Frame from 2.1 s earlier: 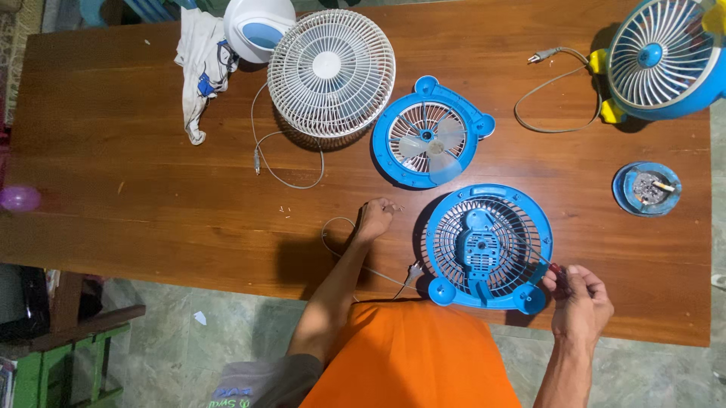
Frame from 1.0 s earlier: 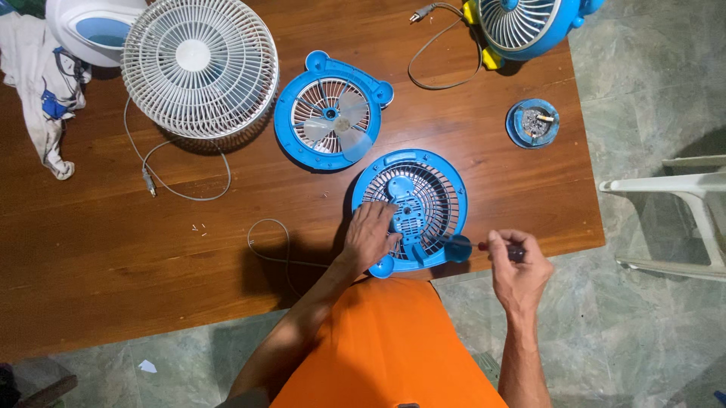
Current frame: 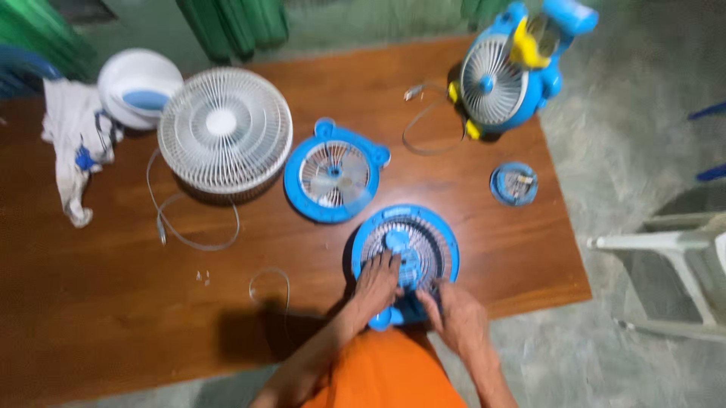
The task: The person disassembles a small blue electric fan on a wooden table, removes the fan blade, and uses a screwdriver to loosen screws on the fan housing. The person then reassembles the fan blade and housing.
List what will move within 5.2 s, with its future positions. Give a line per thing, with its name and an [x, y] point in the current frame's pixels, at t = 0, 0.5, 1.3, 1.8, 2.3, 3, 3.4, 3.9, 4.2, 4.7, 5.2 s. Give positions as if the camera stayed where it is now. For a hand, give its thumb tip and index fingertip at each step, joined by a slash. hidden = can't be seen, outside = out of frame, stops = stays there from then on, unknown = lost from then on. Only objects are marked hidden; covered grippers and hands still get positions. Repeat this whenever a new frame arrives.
screwdriver with dark handle: [433, 290] [428, 284] [421, 268] [417, 271] [418, 274] [423, 276] [421, 275] [423, 273] [421, 273] [420, 272] [429, 270]
blue fan housing with motor mount: [405, 261] [401, 253] [402, 239] [404, 241] [407, 244] [408, 239] stops
left hand: [397, 292]/[397, 255] [399, 285]/[394, 246] [398, 271]/[395, 235] [397, 273]/[396, 235] [401, 275]/[399, 237] [403, 270]/[401, 233] stops
right hand: [423, 295]/[435, 281] [422, 285]/[433, 281] [415, 266]/[434, 268] [413, 275]/[425, 273] [418, 276]/[430, 276] [420, 280]/[429, 274] [423, 282]/[428, 278] [421, 276]/[430, 270] [424, 279]/[429, 272] [420, 278]/[425, 263] [424, 274]/[439, 262]

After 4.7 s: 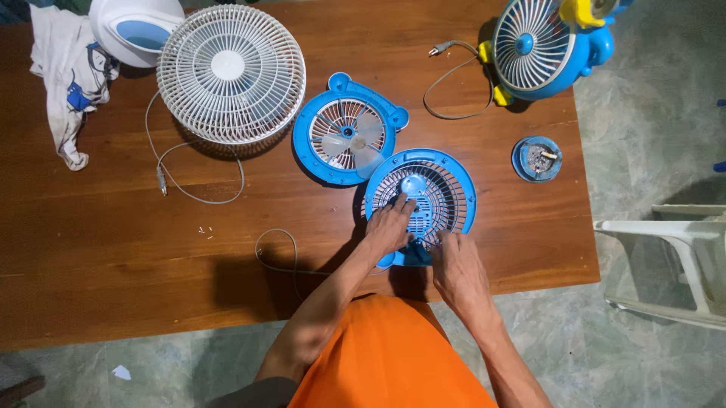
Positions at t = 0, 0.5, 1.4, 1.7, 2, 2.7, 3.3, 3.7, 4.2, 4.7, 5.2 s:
left hand: [410, 237]/[413, 200] [410, 237]/[411, 199] [404, 233]/[410, 203] [381, 214]/[368, 188] [374, 211]/[365, 195] [374, 213]/[362, 196] [374, 214]/[363, 198] stops
right hand: [433, 250]/[440, 236] [436, 246]/[453, 235] [437, 251]/[444, 233] [435, 250]/[449, 236] [436, 255]/[441, 240] [436, 257]/[438, 239] [442, 258]/[432, 247] [446, 260]/[442, 238] [448, 255]/[447, 236] [437, 255]/[443, 240] [432, 272]/[423, 249]

